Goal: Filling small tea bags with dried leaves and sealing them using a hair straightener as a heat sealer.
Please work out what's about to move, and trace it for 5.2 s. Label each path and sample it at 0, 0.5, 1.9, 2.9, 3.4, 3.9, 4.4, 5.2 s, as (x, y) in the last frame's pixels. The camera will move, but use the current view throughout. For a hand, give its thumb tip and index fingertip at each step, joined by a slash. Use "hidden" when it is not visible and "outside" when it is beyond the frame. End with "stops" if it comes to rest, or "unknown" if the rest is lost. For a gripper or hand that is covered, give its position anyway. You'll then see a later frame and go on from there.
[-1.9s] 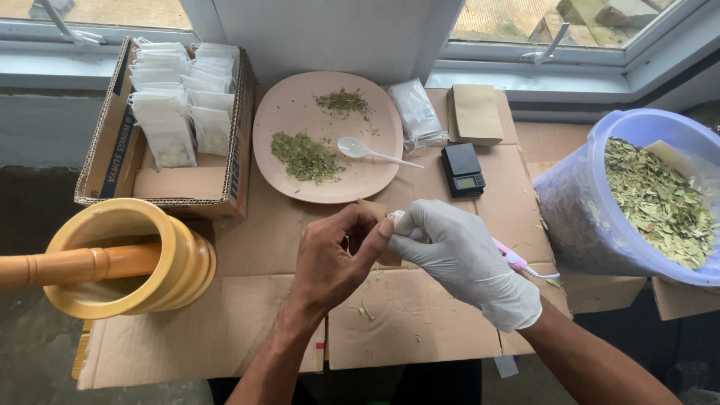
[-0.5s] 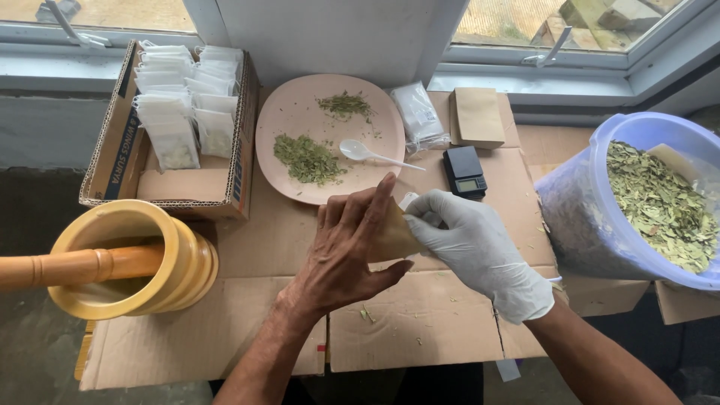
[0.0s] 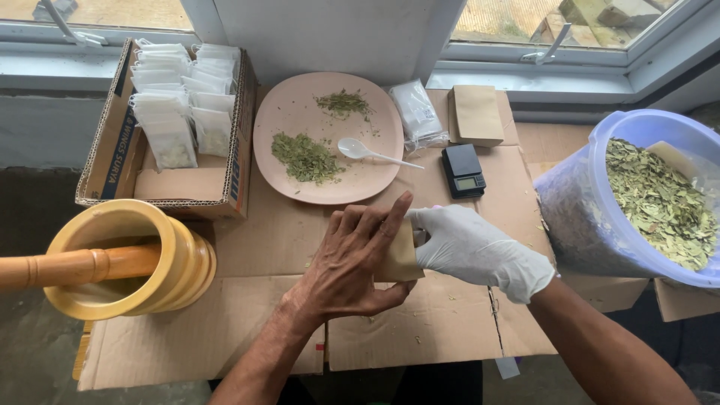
brown paper pouch: (399, 254) (395, 242) (392, 234) (390, 233) (385, 229) (378, 229) (370, 227) (362, 225)
small white tea bag: hidden hidden (441, 193) (426, 205) (406, 210) (398, 212) (386, 218) hidden
left hand: (401, 289)/(408, 199) (412, 269)/(408, 196) (408, 261)/(382, 203) (414, 262)/(375, 202) (409, 256)/(367, 196) (409, 251)/(367, 200) (389, 245)/(371, 201) (383, 236)/(356, 206)
right hand: (393, 265)/(407, 246) (394, 252)/(398, 227) (436, 185)/(436, 181) (420, 202)/(433, 189) (409, 212)/(405, 215) (402, 231)/(388, 220) (382, 244)/(388, 238) (365, 238)/(365, 230)

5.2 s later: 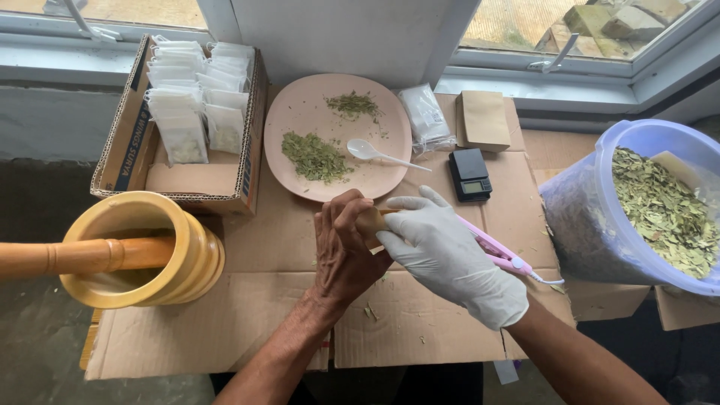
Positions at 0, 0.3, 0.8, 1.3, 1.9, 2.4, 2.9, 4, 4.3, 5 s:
brown paper pouch: (372, 224) (370, 222) (368, 220) (373, 221) (380, 217) (379, 217) (378, 231) (385, 244) (390, 251) (396, 221)
left hand: (392, 235)/(368, 205) (394, 230)/(359, 193) (397, 228)/(358, 194) (395, 232)/(355, 178) (363, 207)/(373, 197) (352, 203)/(363, 192) (370, 209)/(372, 202) (380, 208)/(382, 204) (383, 214)/(398, 216) (372, 215)/(389, 209)
right hand: (375, 236)/(375, 229) (386, 231)/(385, 213) (386, 226)/(379, 208) (396, 218)/(390, 200) (396, 216)/(395, 190) (394, 210)/(409, 160) (393, 216)/(393, 212) (437, 208)/(418, 208) (400, 227)/(407, 228) (429, 217)/(418, 193)

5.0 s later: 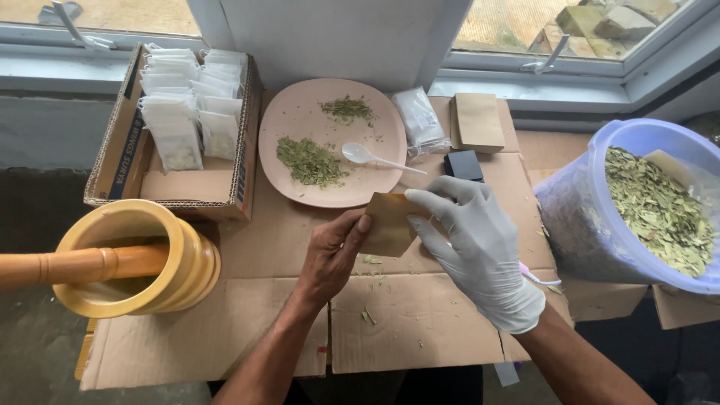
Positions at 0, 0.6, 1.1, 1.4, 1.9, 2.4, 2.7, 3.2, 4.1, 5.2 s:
brown paper pouch: (390, 224) (392, 221) (391, 233) (390, 240) (391, 228) (386, 229) (383, 235) (382, 235) (386, 251) (392, 252)
pink hair straightener: (524, 270) (524, 270) (524, 270) (524, 270) (524, 270) (524, 270) (524, 270) (524, 270) (524, 270) (481, 235)
left hand: (366, 219)/(384, 213) (375, 220)/(389, 207) (377, 223)/(390, 209) (381, 227)/(393, 209) (381, 222)/(384, 207) (364, 216)/(373, 206) (366, 219)/(376, 207) (366, 219)/(371, 208) (400, 229)/(399, 232) (383, 233)/(395, 227)
right hand: (424, 220)/(412, 196) (409, 228)/(409, 208) (398, 242)/(397, 213) (399, 241)/(394, 221) (400, 226)/(399, 198) (399, 219)/(397, 198) (402, 227)/(391, 211) (400, 225)/(405, 222) (409, 219)/(410, 227) (472, 253)/(456, 229)

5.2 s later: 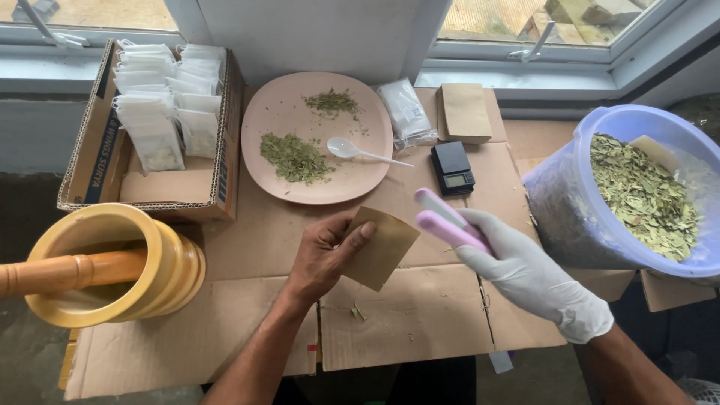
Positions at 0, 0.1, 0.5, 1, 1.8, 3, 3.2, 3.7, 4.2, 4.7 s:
pink hair straightener: (459, 230) (444, 239) (415, 237) (415, 236) (415, 233) (414, 229) stops
left hand: (368, 229)/(381, 222) (370, 231)/(380, 228) (367, 236)/(381, 225) (376, 235)/(382, 226) (378, 246)/(380, 229) (373, 243)/(375, 236) stops
right hand: (458, 247)/(442, 222) (445, 258)/(428, 236) (409, 257)/(425, 244) (409, 252)/(416, 223) (413, 250)/(416, 225) (409, 245)/(413, 223) stops

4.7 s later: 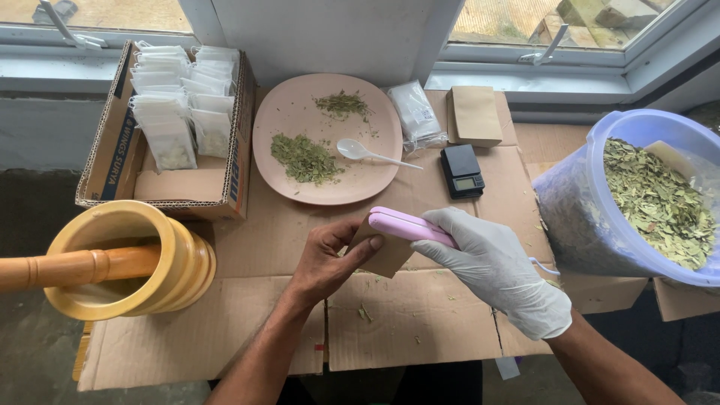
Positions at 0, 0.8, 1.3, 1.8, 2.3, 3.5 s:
brown paper pouch: (382, 246) (384, 242) (366, 230) (349, 213) (314, 192) (138, 195)
pink hair straightener: (422, 230) (470, 197) (461, 226) (469, 230) stops
left hand: (382, 242)/(382, 235) (384, 236)/(388, 229) (361, 216)/(363, 205) (333, 203)/(335, 192) (286, 205)/(299, 192) (349, 242)/(362, 228)
right hand: (416, 245)/(422, 224) (465, 216)/(471, 181) (452, 245)/(462, 213) (385, 231)/(382, 207) (332, 205)/(333, 189) (170, 186)/(186, 192)

